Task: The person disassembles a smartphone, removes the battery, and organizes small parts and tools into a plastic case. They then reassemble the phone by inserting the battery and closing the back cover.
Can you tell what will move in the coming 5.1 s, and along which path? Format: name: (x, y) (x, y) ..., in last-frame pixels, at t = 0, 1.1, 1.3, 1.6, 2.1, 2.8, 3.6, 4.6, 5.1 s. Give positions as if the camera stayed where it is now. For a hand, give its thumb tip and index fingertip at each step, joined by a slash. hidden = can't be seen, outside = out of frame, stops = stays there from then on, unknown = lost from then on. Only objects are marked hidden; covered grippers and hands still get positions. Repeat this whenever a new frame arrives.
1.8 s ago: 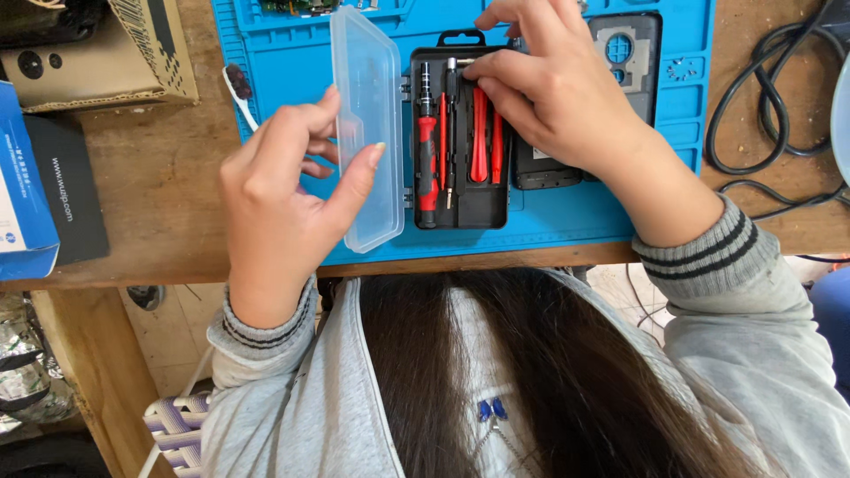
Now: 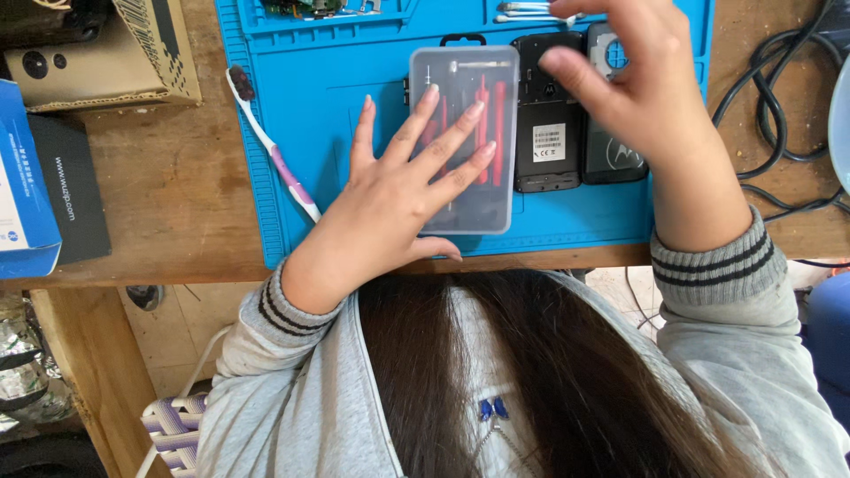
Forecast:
plastic tool case with clear lid: (462, 139) (379, 194) (235, 197) (176, 229) (153, 194) stops
pink and white toothbrush: (274, 150) (274, 150) (274, 150) (274, 150) (276, 171) (323, 170) (314, 123) stops
Motorola battery: (616, 146) (616, 146) (616, 146) (616, 146) (616, 146) (616, 146) (619, 147) (659, 164) (541, 184)
black smartphone body: (547, 114) (547, 114) (547, 114) (547, 114) (547, 114) (547, 114) (547, 114) (526, 126) (475, 142)
left hand: (460, 253)/(492, 147) (360, 288)/(376, 277) (204, 324)/(220, 306) (163, 334)/(156, 324) (164, 276)/(144, 258) (335, 210)/(326, 186) (439, 168)/(433, 122) (556, 215)/(586, 60) (507, 231)/(507, 104)
right hand: (548, 56)/(564, 8) (379, 204)/(374, 112) (228, 192)/(214, 116) (177, 208)/(154, 150) (242, 162)/(235, 127) (415, 230)/(425, 216) (614, 179)/(632, 105) (666, 146)/(760, 118) (560, 171)/(617, 141)

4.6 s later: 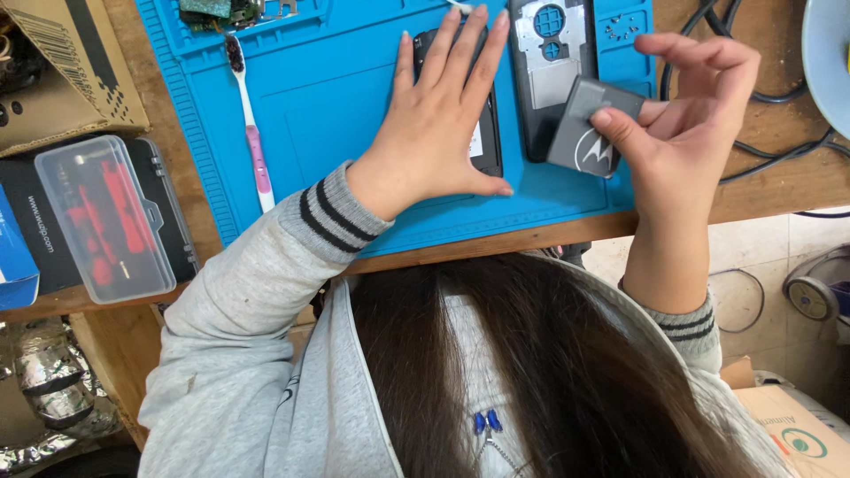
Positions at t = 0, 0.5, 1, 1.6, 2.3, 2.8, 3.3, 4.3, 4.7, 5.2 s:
Motorola battery: (594, 127) (455, 165) (410, 175) (412, 171) (411, 171) (399, 166) (335, 144) stops
black smartphone body: (465, 106) (406, 130) (402, 125) (406, 126) (406, 126) (406, 126) (405, 128) (408, 126) (405, 125) (399, 126)
left hand: (513, 194)/(502, 27) (453, 217)/(417, 87) (406, 192)/(385, 141) (418, 212)/(410, 168) (417, 215)/(411, 180) (393, 207)/(386, 178) (333, 182)/(325, 160) stops
right hand: (596, 107)/(686, 62) (472, 149)/(515, 110) (440, 210)/(429, 187) (434, 204)/(429, 176) (437, 204)/(434, 179) (436, 203)/(436, 177) (437, 160)/(431, 129) (411, 168)/(435, 118) (416, 173)/(413, 138) (426, 152)/(423, 139)

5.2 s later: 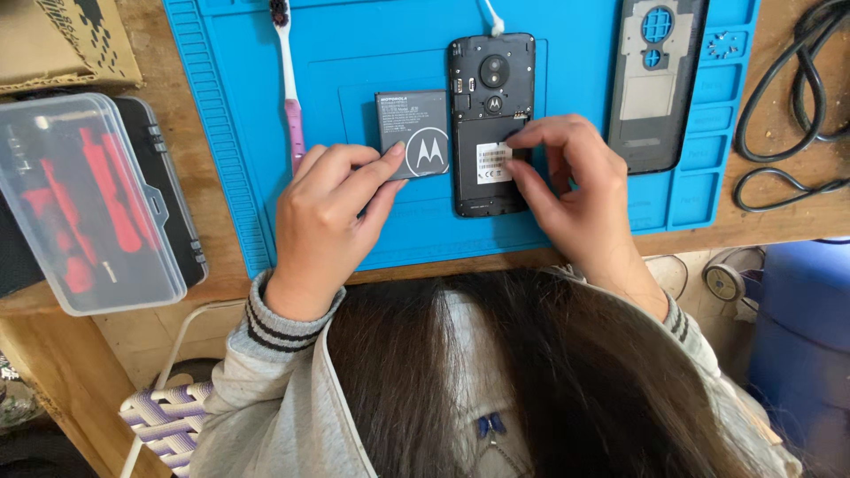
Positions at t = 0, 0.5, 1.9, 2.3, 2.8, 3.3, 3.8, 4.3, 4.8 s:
left hand: (400, 175)/(401, 151) (398, 177)/(400, 151) (487, 244)/(502, 235) (471, 245)/(486, 234) (468, 223)/(475, 221) (475, 252)/(475, 247) (484, 255)/(492, 256) (385, 213)/(382, 215) (409, 206)/(400, 213)
right hand: (513, 157)/(517, 144) (509, 134)/(510, 147) (503, 228)/(528, 218) (493, 243)/(530, 221) (523, 220)/(533, 210) (537, 223)/(551, 205) (533, 228)/(547, 218) (654, 192)/(672, 183) (628, 239)/(645, 255)

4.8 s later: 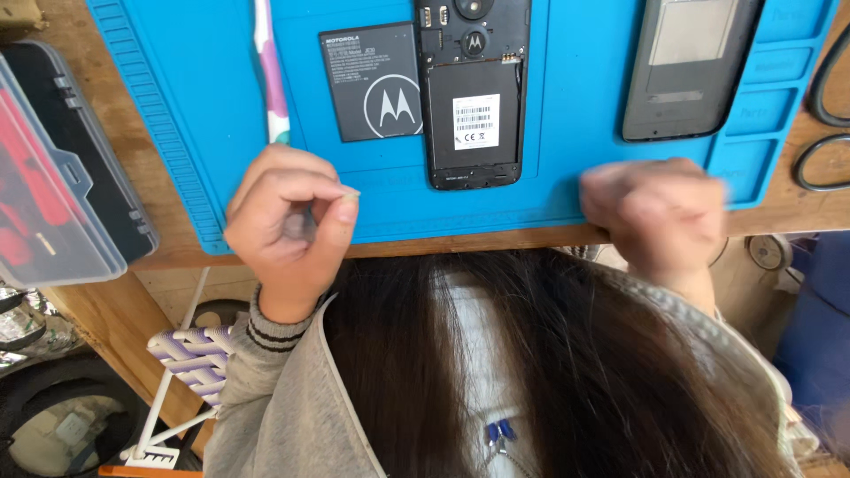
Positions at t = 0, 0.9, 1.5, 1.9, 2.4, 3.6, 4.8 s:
left hand: (344, 188)/(339, 194) (345, 178)/(336, 183) (346, 182)/(338, 182) (337, 187)/(335, 185) (335, 186)/(344, 184) (559, 246)/(561, 232) (485, 133)/(507, 123)
right hand: (627, 233)/(650, 251) (488, 266)/(573, 257) (484, 261)/(512, 240) (482, 257)/(506, 235) (487, 269)/(508, 246) (540, 217)/(546, 204) unknown

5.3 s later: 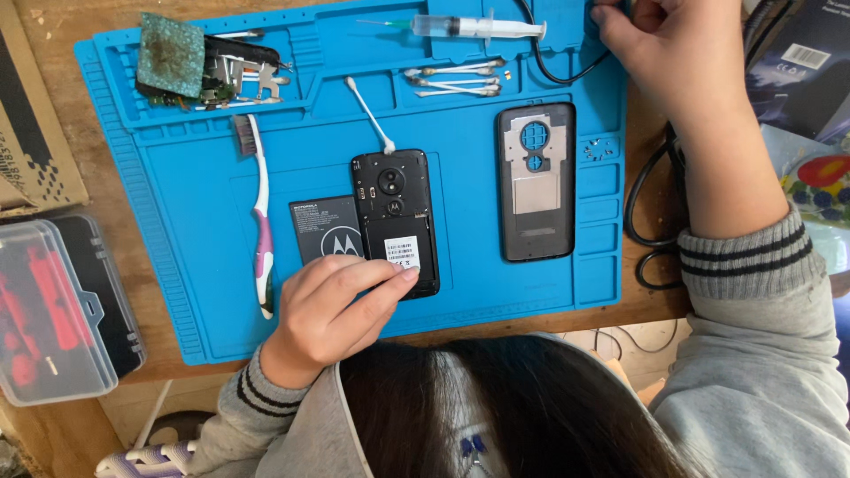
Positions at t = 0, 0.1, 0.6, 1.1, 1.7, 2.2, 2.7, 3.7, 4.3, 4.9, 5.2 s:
Motorola battery: (327, 231) (327, 231) (327, 231) (326, 231) (375, 306) (392, 281) (404, 276) (405, 263) (401, 250) stops
left hand: (397, 284)/(413, 274) (397, 284)/(412, 275) (352, 268)/(366, 257) (331, 267)/(292, 178) (371, 337)/(378, 321) (391, 328)/(399, 309) (402, 325)/(415, 307) (393, 311)/(408, 296) (393, 281)/(404, 275) (412, 274)/(402, 252) (417, 274)/(377, 208)
right hand: (605, 10)/(651, 33) (602, 9)/(656, 35) (744, 12)/outside (503, 282)/(501, 268) (410, 313)/(399, 319) (422, 317)/(421, 304) (434, 305)/(437, 297) (434, 301)/(434, 300) (434, 283)/(430, 280) (424, 285)/(422, 274) (423, 304)/(418, 273)

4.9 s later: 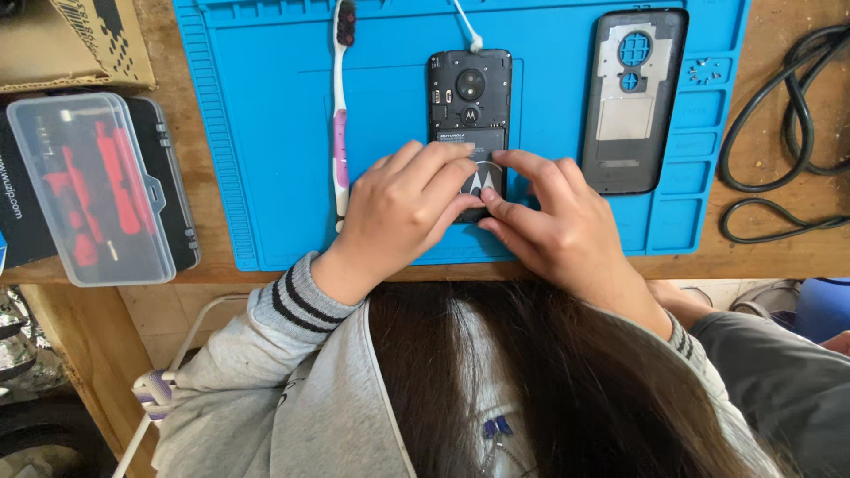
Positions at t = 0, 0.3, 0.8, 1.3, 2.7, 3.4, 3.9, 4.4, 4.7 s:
black phone back cover: (632, 102) (632, 102) (632, 102) (632, 102) (630, 119) (616, 115) (469, 143) stops
white cotton swab: (466, 20) (466, 20) outside (455, 21) hidden hidden hidden hidden hidden
left hand: (476, 197)/(470, 169) (478, 201)/(448, 118) (443, 202)/(411, 142) (379, 169)/(359, 142) (348, 147)/(309, 172) (453, 206)/(423, 226) (449, 210)/(441, 170) (459, 229)/(443, 155) (459, 231)/(445, 168)
right hand: (488, 210)/(487, 197) (489, 224)/(487, 189) outside (487, 22)/outside (596, 144)/(717, 28) (578, 173)/(660, 77) (488, 213)/(483, 187) (476, 221)/(492, 176) (479, 221)/(489, 188)

